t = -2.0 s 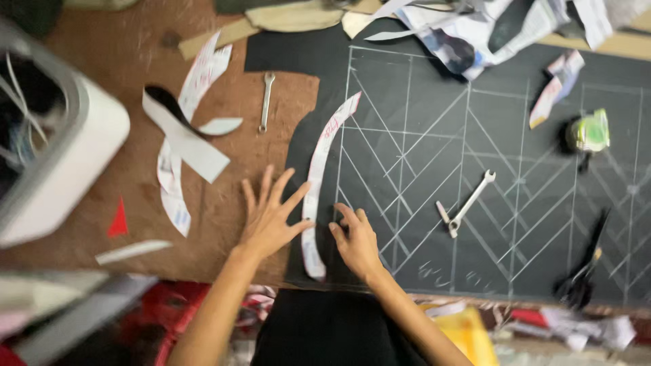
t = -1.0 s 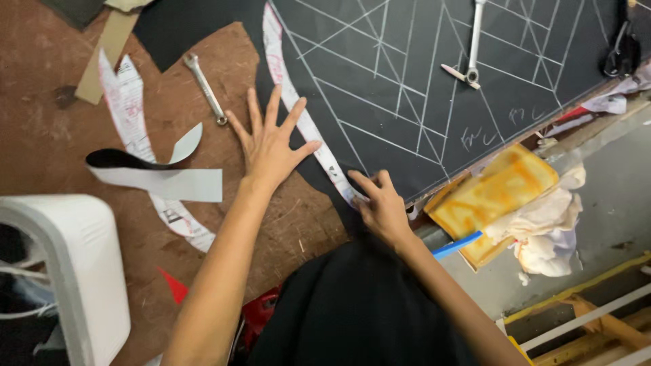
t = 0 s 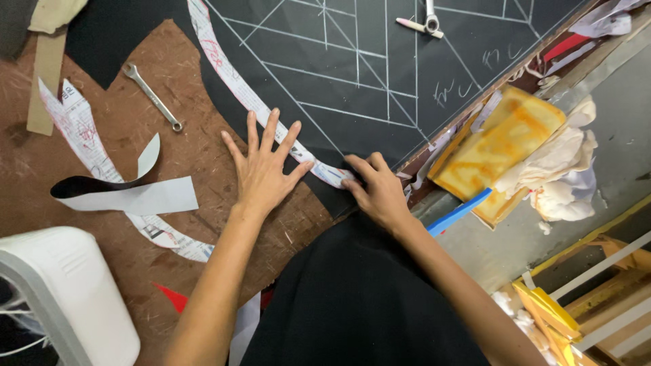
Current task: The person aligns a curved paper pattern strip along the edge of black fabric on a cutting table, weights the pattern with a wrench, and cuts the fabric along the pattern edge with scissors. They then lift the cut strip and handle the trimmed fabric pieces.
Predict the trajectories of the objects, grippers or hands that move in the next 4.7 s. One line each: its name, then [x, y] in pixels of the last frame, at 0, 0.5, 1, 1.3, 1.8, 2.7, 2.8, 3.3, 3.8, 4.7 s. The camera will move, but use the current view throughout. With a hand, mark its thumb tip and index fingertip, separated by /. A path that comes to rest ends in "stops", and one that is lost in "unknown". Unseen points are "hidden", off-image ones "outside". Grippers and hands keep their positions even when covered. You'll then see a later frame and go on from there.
left hand: [313, 164]/[298, 124] [277, 125]/[249, 77] [243, 89]/[205, 29] [244, 93]/[204, 31] [243, 103]/[202, 34] [240, 103]/[192, 26] stops
right hand: [346, 183]/[348, 160] [338, 180]/[339, 160] [340, 180]/[341, 162] [342, 180]/[342, 161] [356, 191]/[371, 176] [354, 190]/[367, 175] [355, 191]/[369, 176] [321, 171]/[304, 145] [339, 186]/[314, 166] [339, 193]/[309, 171]

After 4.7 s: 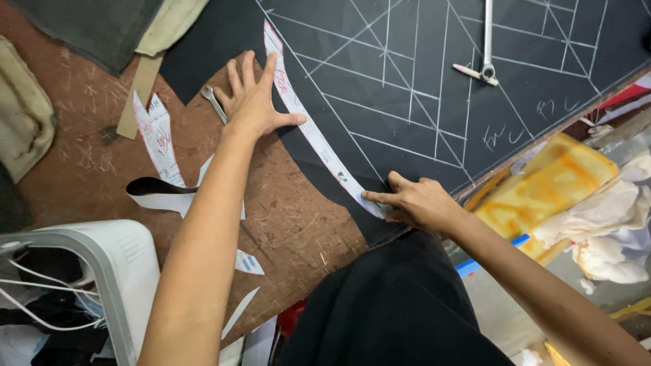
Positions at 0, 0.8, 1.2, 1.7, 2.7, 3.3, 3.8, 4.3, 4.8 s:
larger silver combination wrench: [488, 33] [488, 33] [488, 33] [488, 33] [473, 31] [342, 178] [356, 185] stops
left hand: [302, 127]/[272, 55] [301, 128]/[269, 52] [301, 127]/[273, 66] [301, 126]/[269, 44] [305, 126]/[271, 42] [305, 124]/[273, 51] [303, 123]/[271, 66] [297, 125]/[269, 46] [294, 116]/[272, 52]
right hand: [386, 219]/[359, 194] [391, 218]/[364, 198] [392, 223]/[363, 199] [392, 222]/[363, 197] [468, 51]/[480, 54] [364, 206]/[373, 203] [400, 202]/[402, 196] [391, 209]/[397, 199] [392, 209]/[396, 198]

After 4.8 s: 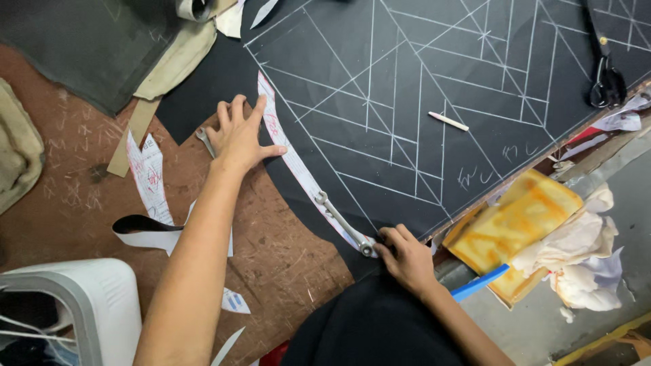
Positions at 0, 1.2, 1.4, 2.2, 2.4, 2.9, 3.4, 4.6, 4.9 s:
left hand: [283, 157]/[264, 99] [282, 148]/[264, 88] [283, 147]/[270, 86] [278, 154]/[265, 86] [273, 136]/[255, 83] [334, 225]/[313, 192] stops
right hand: [376, 245]/[380, 234] [378, 247]/[382, 237] [380, 244]/[383, 234] [390, 236]/[390, 228] [394, 231]/[391, 223] [388, 238]/[390, 224] [393, 255]/[397, 241] [373, 253]/[374, 231] [372, 253]/[375, 230]

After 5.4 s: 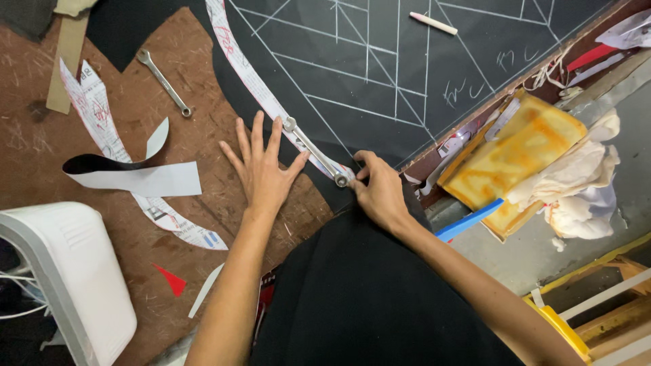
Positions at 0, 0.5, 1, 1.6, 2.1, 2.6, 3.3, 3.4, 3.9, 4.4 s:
left hand: [308, 156]/[279, 119] [308, 156]/[278, 118] [296, 147]/[275, 115] [235, 46]/[216, 8] [239, 66]/[215, 3] [245, 63]/[217, 2] [249, 61]/outside [249, 62]/outside [248, 64]/outside [248, 69]/outside
right hand: [352, 183]/[357, 159] [353, 174]/[356, 176] [353, 173]/[363, 171] [356, 175]/[364, 172] [368, 162]/[372, 159] [371, 126]/[373, 120] [371, 128]/[373, 122] [368, 125]/[370, 118] [239, 43]/[225, 5] [304, 67]/[293, 38]

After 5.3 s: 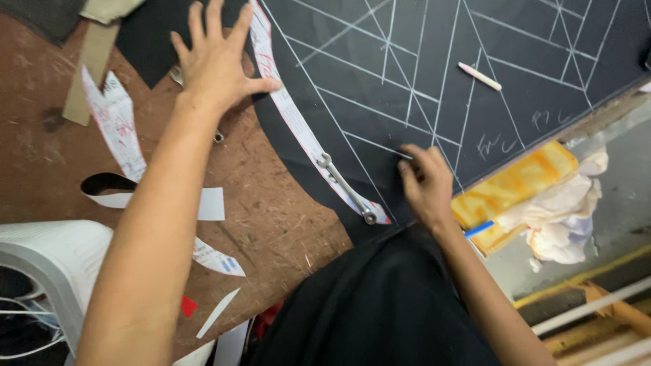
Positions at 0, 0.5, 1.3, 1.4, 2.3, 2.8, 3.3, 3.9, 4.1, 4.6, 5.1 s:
left hand: [276, 91]/[248, 6] [273, 89]/[250, 1] [265, 41]/[244, 6] [265, 35]/[248, 7] [258, 15]/[247, 16] [252, 7]/[242, 7] [275, 72]/[257, 31] [294, 106]/[276, 56] [292, 110]/[274, 66] [295, 119]/[270, 65] [309, 126]/[278, 72]
right hand: [401, 164]/[402, 149] [400, 161]/[401, 148] [349, 155]/[344, 140] [345, 145]/[340, 129] [331, 148]/[328, 123] [330, 149]/[327, 123] [327, 153]/[322, 124] [308, 135]/[295, 107] [309, 137]/[295, 107] [271, 55]/[262, 5] [268, 60]/[259, 4]

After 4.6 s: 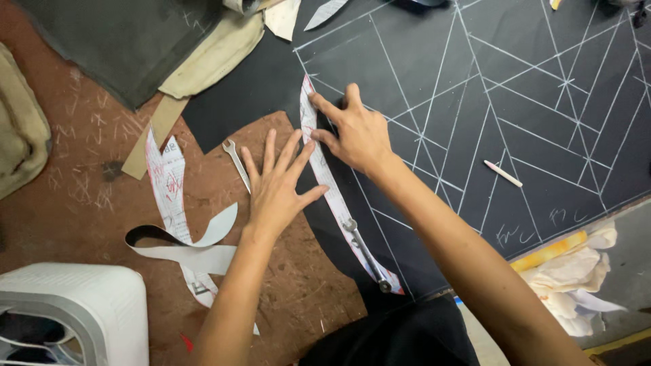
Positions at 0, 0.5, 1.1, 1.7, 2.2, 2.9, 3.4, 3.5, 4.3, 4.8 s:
left hand: [327, 191]/[311, 142] [339, 197]/[318, 148] [343, 202]/[318, 151] [332, 183]/[307, 122] [326, 191]/[305, 121] [320, 186]/[302, 113] stops
right hand: [314, 134]/[313, 95] [311, 138]/[310, 94] [307, 128]/[309, 82] [313, 116]/[316, 71] [394, 268]/[401, 250] [400, 291]/[412, 279] [433, 290]/[439, 282] [427, 286]/[433, 278] [379, 289]/[387, 274] [401, 273]/[404, 266]

